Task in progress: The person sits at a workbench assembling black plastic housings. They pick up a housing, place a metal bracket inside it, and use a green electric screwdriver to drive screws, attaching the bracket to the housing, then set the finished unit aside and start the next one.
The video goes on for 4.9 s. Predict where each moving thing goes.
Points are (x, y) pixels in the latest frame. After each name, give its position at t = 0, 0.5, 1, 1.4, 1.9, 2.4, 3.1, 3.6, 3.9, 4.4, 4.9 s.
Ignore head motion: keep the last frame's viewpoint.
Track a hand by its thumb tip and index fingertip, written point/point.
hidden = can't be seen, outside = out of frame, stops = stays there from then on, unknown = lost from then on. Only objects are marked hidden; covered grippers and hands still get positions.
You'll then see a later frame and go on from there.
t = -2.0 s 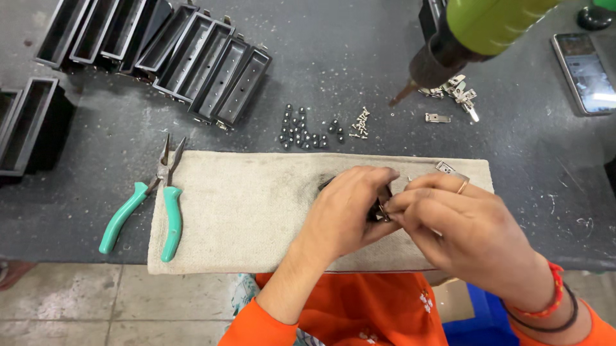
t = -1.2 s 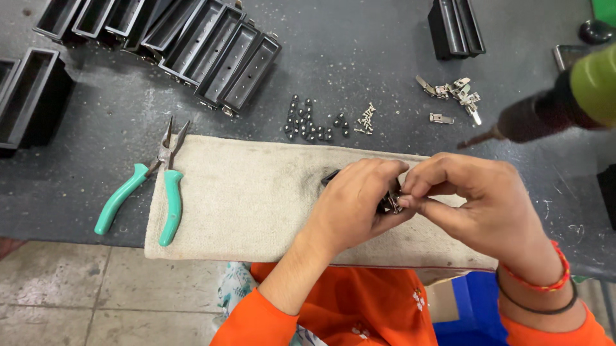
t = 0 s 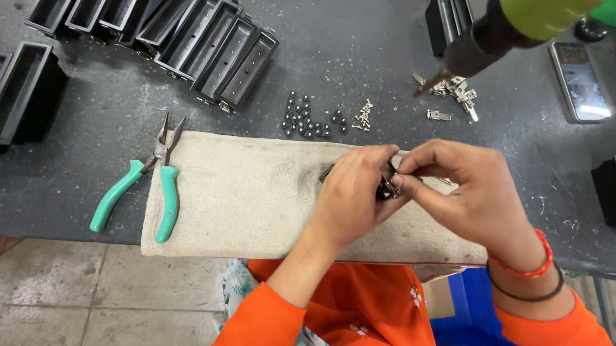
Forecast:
green electric screwdriver: (520, 19) (520, 19) (556, 170) (535, 181) (528, 189) (518, 206) outside stops
black plastic housing: (382, 185) (380, 178) (381, 179) (386, 179) (391, 181) (389, 186) (381, 181) (374, 158) (364, 153) (356, 167) (341, 192)
metal bracket: (391, 184) (389, 173) (389, 173) (393, 171) (399, 175) (396, 194) (385, 190) (404, 150) (395, 144) (401, 157) (362, 204)
small silver screw: (396, 188) (396, 182) (398, 182) (402, 178) (407, 178) stops
left hand: (413, 189)/(393, 149) (417, 172)/(386, 140) (415, 175)/(387, 141) (415, 182)/(392, 139) (423, 182)/(398, 142) (418, 176)/(396, 150) (410, 178)/(389, 150) (400, 166)/(374, 132) (387, 157)/(363, 129) (372, 179)/(357, 151) (360, 203)/(343, 169)
right hand: (403, 183)/(407, 170) (515, 105)/(519, 99) (553, 154)/(549, 136) (565, 198)/(555, 172) (591, 233)/(569, 195) (548, 252)/(564, 223) (445, 212)/(485, 190) (420, 144)/(408, 142) (403, 144)/(400, 139) (389, 162)/(399, 151) (355, 203)/(362, 194)

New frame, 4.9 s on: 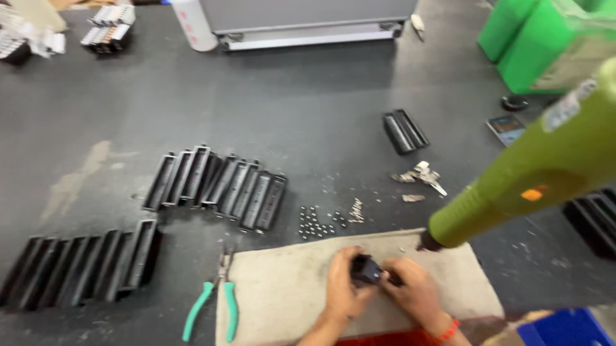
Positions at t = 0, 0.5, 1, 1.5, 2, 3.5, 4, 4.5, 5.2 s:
black plastic housing: (365, 271) (330, 279) (345, 287) (362, 289) (373, 297) (349, 289) (357, 288) (356, 290) (351, 290)
metal bracket: (390, 277) (372, 274) (384, 273) (401, 289) hidden (385, 280) (369, 287) (364, 287) (355, 289)
left hand: (384, 278)/(361, 250) (352, 273)/(330, 257) (371, 283)/(346, 260) (386, 287)/(365, 263) (390, 298)/(372, 271) (373, 290)/(348, 264) (378, 293)/(355, 262) (374, 296)/(353, 262) (377, 285)/(351, 263)
right hand: (383, 278)/(386, 267) (373, 282)/(371, 268) (386, 282)/(386, 269) (403, 311)/(402, 282) (408, 339)/(383, 312) (386, 290)/(386, 273) (379, 306)/(381, 282) (372, 306)/(374, 285) (385, 272)/(382, 258)

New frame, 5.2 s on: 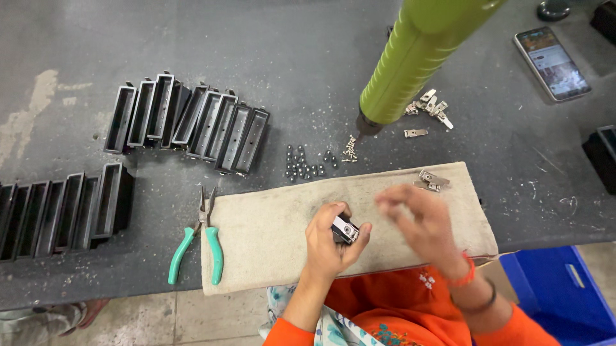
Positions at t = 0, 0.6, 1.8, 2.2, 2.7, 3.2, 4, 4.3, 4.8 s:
green electric screwdriver: (424, 43) (424, 43) (424, 43) (424, 43) (424, 43) (567, 110) (526, 181) (521, 187) (463, 195)
black plastic housing: (343, 230) (363, 225) (370, 219) (371, 216) (368, 206) (363, 206) (374, 205) (377, 206) (388, 214)
metal bracket: (346, 229) (368, 222) (376, 222) (376, 212) (371, 200) (367, 202) (378, 200) (381, 201) (392, 209)
small silver screw: hidden (356, 160) hidden (380, 216) (379, 208) (373, 211) (385, 203) (389, 204) (401, 212)
left hand: (369, 224)/(343, 203) (389, 223)/(367, 200) (391, 219)/(372, 192) (395, 216)/(372, 191) (393, 200)/(363, 180) (386, 200)/(360, 184) (398, 205)/(368, 181) (402, 207)/(372, 182) (416, 210)/(386, 189)
right hand: (378, 211)/(376, 197) (361, 160)/(354, 157) (391, 227)/(380, 216) (386, 215)/(389, 207) (437, 169)/(443, 153) (462, 161)/(485, 122) (517, 189)/(509, 173) (509, 193)/(508, 176) (539, 213)/(530, 181)

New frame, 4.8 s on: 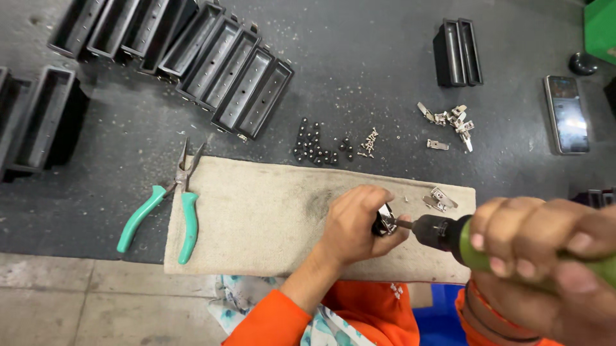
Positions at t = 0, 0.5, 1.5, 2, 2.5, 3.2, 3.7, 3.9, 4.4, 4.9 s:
green electric screwdriver: (534, 255) (550, 240) outside outside outside outside outside (608, 260) outside outside
black plastic housing: (381, 222) (387, 236) (411, 257) (354, 220) (365, 213) (345, 207) (351, 208) (352, 210) (338, 207) (326, 203)
metal bracket: (387, 218) (395, 237) (418, 246) (361, 217) (323, 221) hidden hidden hidden hidden hidden
metal bracket: (438, 145) (438, 145) (438, 145) (438, 145) (438, 145) (438, 145) (438, 145) (438, 145) (438, 145) (417, 144)
small silver screw: (395, 223) (402, 234) (383, 231) (372, 229) hidden hidden hidden hidden hidden hidden
left hand: (408, 224)/(389, 196) (411, 239)/(402, 211) (415, 266)/(422, 200) (397, 222)/(366, 194) (342, 232)/(334, 196) (366, 207)/(350, 187) (369, 213)/(358, 188) (370, 217)/(359, 190) (359, 208)/(343, 186) (347, 205)/(332, 183)
right hand: (567, 278)/(574, 247) (569, 250)/(565, 229) (420, 264)/(433, 254) (430, 213)/(420, 190) (381, 228)/(409, 194) (470, 186)/(495, 168) (439, 214)/(459, 199) (436, 219)/(457, 203) (446, 212)/(437, 171) (404, 138)/(404, 122)

